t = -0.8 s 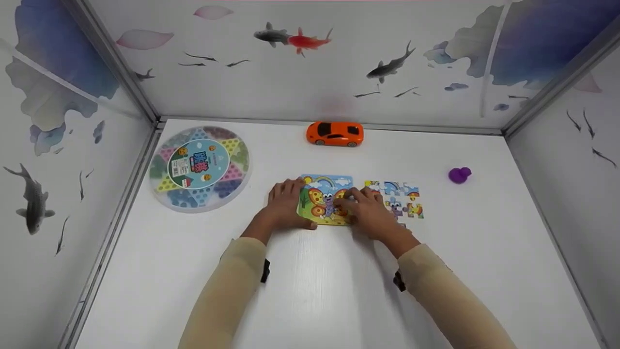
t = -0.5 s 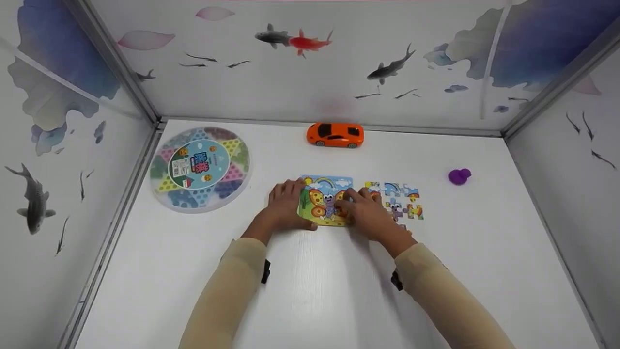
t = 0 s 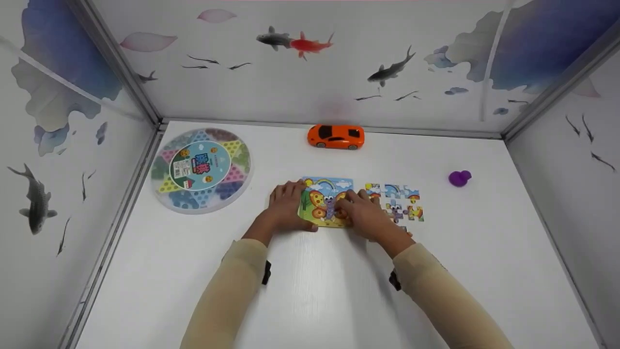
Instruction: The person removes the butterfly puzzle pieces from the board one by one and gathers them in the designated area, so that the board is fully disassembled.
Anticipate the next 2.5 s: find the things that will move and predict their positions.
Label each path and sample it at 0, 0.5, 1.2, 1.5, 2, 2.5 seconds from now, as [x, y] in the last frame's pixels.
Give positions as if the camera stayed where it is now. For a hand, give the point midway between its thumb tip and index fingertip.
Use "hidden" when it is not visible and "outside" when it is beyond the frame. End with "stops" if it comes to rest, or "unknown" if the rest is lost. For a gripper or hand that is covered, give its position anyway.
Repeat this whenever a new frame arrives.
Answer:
butterfly wing jigsaw piece: [341, 219] [341, 219] [342, 219] [344, 218] [365, 219] [404, 227]
right hand: [344, 216] [341, 215] [342, 218] [345, 219] [367, 221] [399, 226]

